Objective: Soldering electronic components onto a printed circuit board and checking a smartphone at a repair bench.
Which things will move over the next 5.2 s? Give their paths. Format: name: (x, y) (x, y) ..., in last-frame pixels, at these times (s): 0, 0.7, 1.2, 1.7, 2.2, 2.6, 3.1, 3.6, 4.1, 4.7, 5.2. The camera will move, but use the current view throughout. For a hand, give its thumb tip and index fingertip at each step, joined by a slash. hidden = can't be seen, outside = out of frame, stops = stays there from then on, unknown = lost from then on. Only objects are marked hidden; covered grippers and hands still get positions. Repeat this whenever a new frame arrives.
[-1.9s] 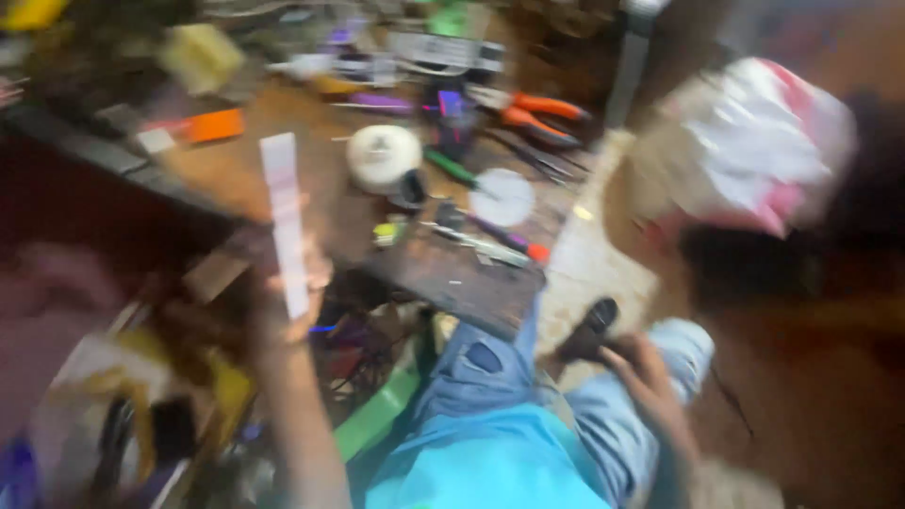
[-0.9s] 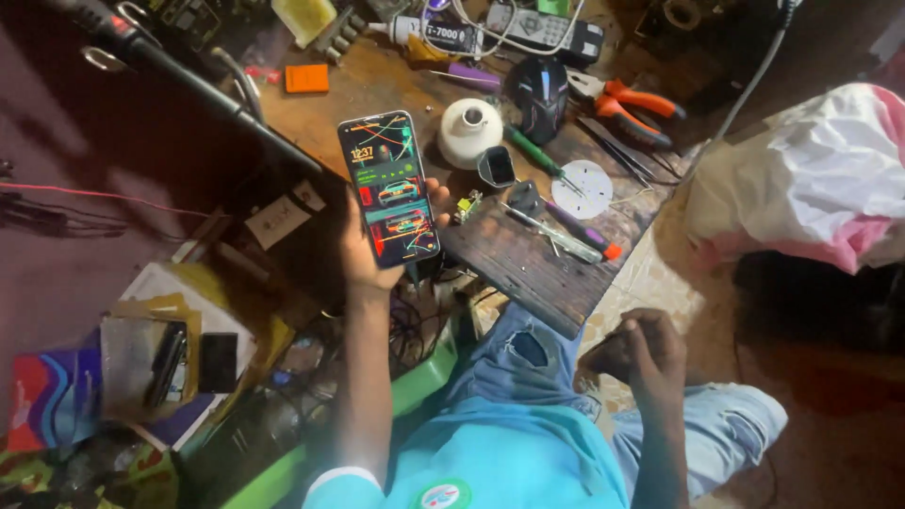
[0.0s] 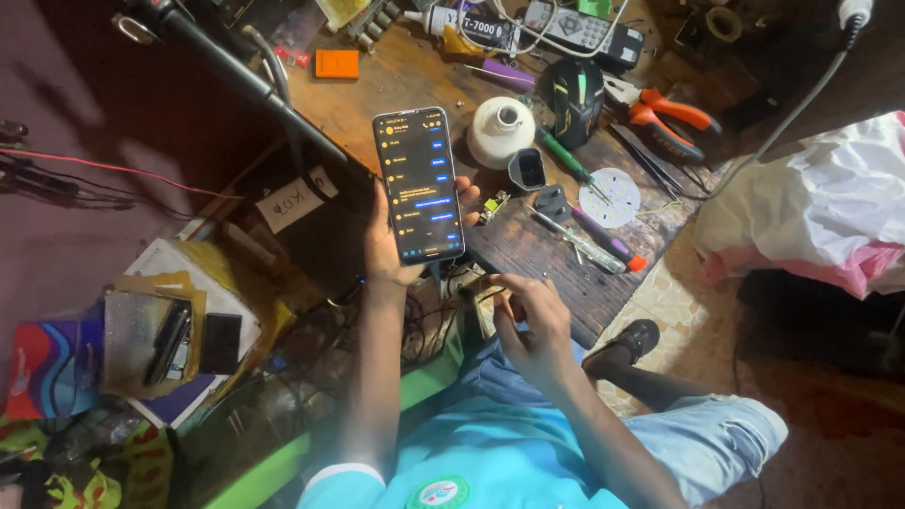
left hand: (378, 182)/(441, 163) (378, 180)/(438, 161) (379, 184)/(444, 170) (384, 183)/(441, 169) (380, 182)/(422, 173) (375, 176)/(439, 166) (378, 177)/(439, 166) (378, 180)/(445, 173) (381, 179)/(442, 165) (380, 179)/(446, 171) (382, 180)/(426, 167)
right hand: (495, 298)/(491, 279) (472, 302)/(456, 286) (514, 301)/(502, 288) (475, 251)/(459, 229) (427, 169)/(394, 148) (508, 247)/(486, 232) (509, 271)/(494, 259) (510, 279)/(494, 267) (508, 274)/(493, 266) (480, 269)/(463, 242) (438, 227)/(414, 194)

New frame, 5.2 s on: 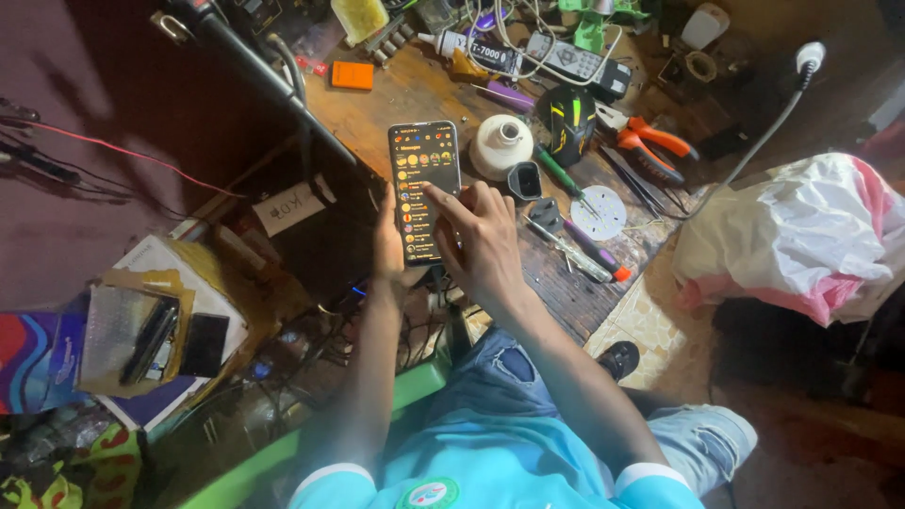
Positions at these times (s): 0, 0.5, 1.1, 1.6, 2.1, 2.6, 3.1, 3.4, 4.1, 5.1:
left hand: (390, 181)/(431, 172) (390, 179)/(446, 175) (390, 179)/(449, 174) (392, 181)/(446, 175) (392, 183)/(450, 176) (389, 179)/(446, 173) (391, 180)/(428, 170) (388, 182)/(431, 174) (390, 179)/(448, 175) (391, 179)/(447, 172)
right hand: (444, 224)/(424, 191) (481, 249)/(467, 233) (487, 260)/(475, 249) (480, 263)/(468, 252) (455, 269)/(437, 245) (495, 251)/(478, 227) (463, 211)/(448, 179) (437, 210)/(419, 183) (508, 241)/(502, 230) (458, 273)/(442, 252)

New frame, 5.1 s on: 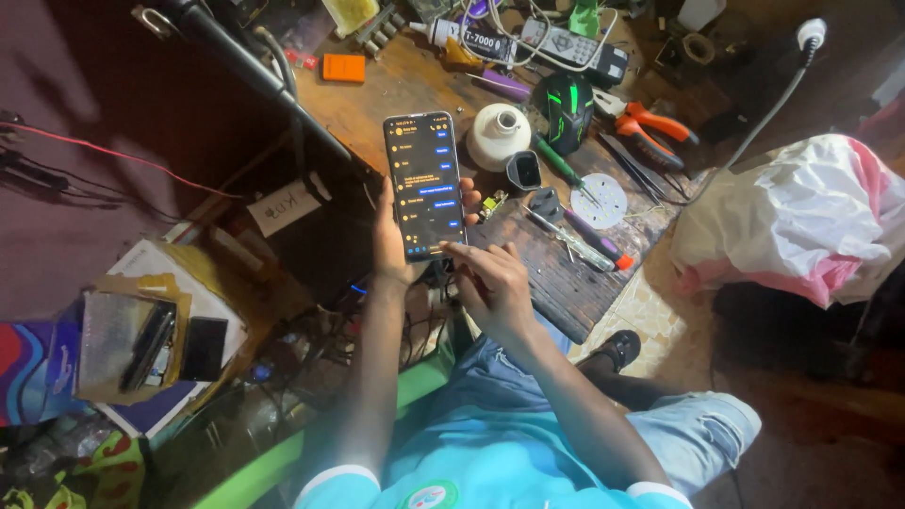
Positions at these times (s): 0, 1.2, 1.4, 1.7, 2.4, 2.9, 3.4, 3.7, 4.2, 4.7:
right hand: (460, 270)/(443, 249) (481, 261)/(463, 248) (482, 264)/(465, 246) (480, 263)/(474, 231) (490, 252)/(470, 228) (489, 258)/(474, 234) (456, 257)/(437, 236) (435, 243)/(415, 220) (459, 249)/(438, 229) (471, 214)/(453, 192)

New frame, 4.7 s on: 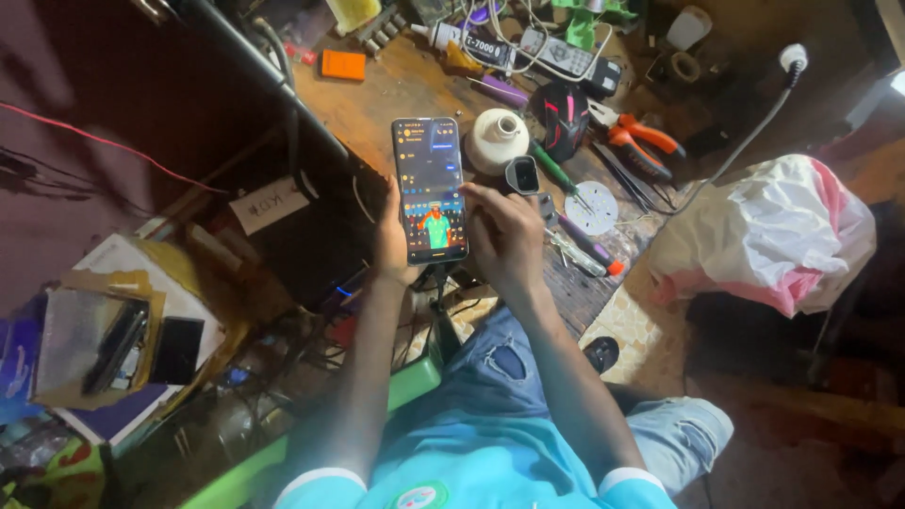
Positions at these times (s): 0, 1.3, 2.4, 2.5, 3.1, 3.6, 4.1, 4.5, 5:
smartphone: (430, 189) (391, 140) (413, 118) stops
small green circuit board: (494, 208) (494, 208) (494, 208) (494, 208) (524, 252) (678, 421) (711, 445) (720, 427) (703, 417)
black charger plug cap: (544, 209) (544, 209) (545, 209) (552, 213) (640, 326) (738, 424) (788, 469) (780, 451) (763, 438)
left hand: (400, 173)/(436, 169) (398, 114)/(375, 105) (432, 113)/(400, 71) (457, 147)/(432, 113) (543, 260)/(550, 239) (760, 489)/(710, 413) (783, 451)/(753, 421) (801, 428)/(745, 414) (770, 410)/(723, 397)
right hand: (477, 216)/(461, 193) (631, 346)/(622, 350) (553, 217)/(561, 203) (561, 211)/(565, 206) (660, 334)/(627, 306) (772, 437)/(718, 397) (829, 485)/(782, 441) (811, 462)/(777, 414) (791, 450)/(762, 406)

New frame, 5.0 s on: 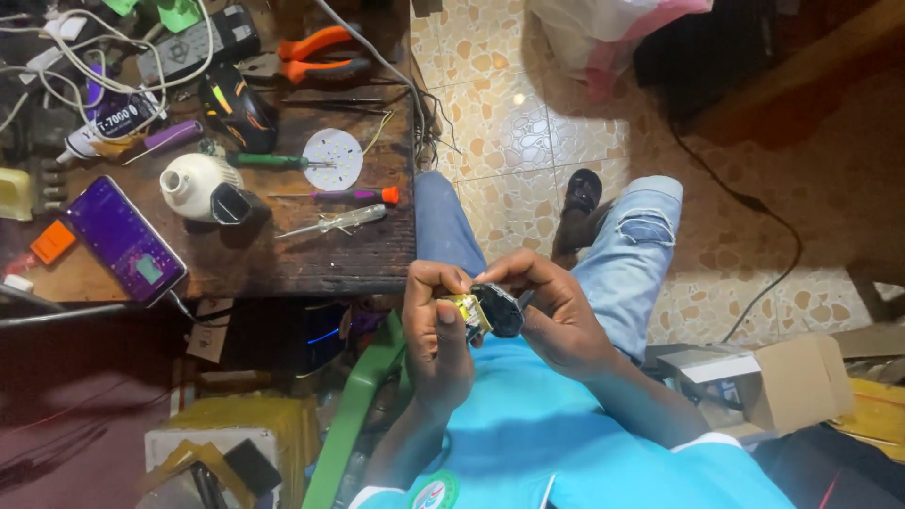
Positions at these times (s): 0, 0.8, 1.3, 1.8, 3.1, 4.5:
small green circuit board: (468, 314) (451, 325) (459, 319) (438, 321) (432, 315) (448, 316)
black charger plug cap: (498, 310) (479, 315) (483, 311) (488, 309) (448, 301) (422, 319)
left hand: (435, 310)/(459, 290) (426, 312)/(461, 305) (441, 291)/(478, 278) (443, 284)/(485, 276) (465, 317)/(425, 273) (461, 320)/(418, 288)
right hand: (499, 318)/(476, 282) (489, 319)/(473, 289) (487, 321)/(473, 290) (500, 316)/(492, 293) (458, 299)/(433, 282) (457, 354)/(448, 283)

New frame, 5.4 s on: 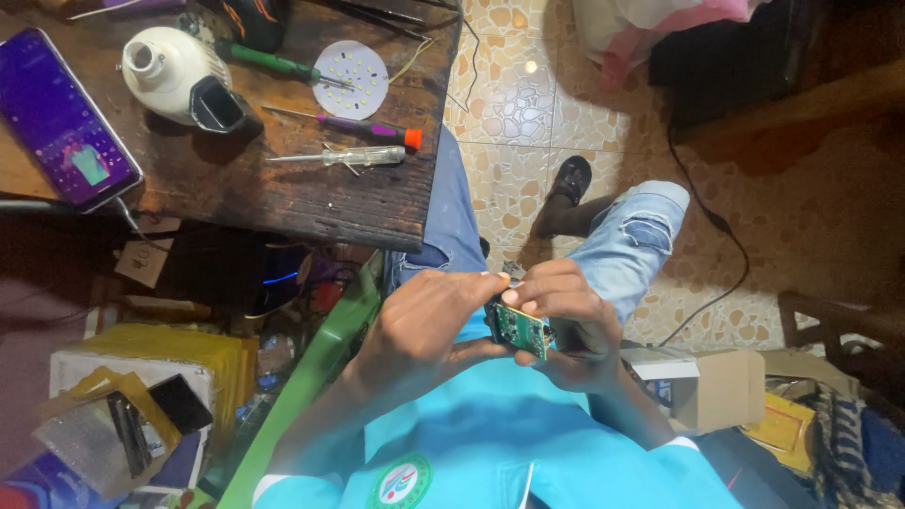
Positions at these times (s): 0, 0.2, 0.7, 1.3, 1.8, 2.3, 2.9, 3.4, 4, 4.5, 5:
small green circuit board: (523, 329) (520, 327) (528, 334) (536, 335) (543, 339) stops
black charger plug cap: (493, 321) (491, 324) (495, 334) (495, 333) (506, 338) (506, 331) (509, 339) stops
left hand: (522, 337)/(509, 284) (532, 351)/(512, 287) (527, 371)/(516, 296) (519, 379)/(518, 290) (536, 383)/(530, 295) (540, 383)/(532, 286) (548, 390)/(536, 298) (555, 376)/(540, 290) (540, 381)/(542, 289) (532, 395)/(544, 293) (536, 395)/(547, 294)
right hand: (514, 361)/(526, 312) (521, 358)/(530, 307) (512, 358)/(519, 303) (516, 364)/(527, 309) (524, 367)/(533, 307) (522, 363)/(532, 301) (522, 364)/(528, 310) (526, 353)/(533, 301) (538, 361)/(549, 303) (545, 359)/(551, 309) (546, 363)/(552, 312)

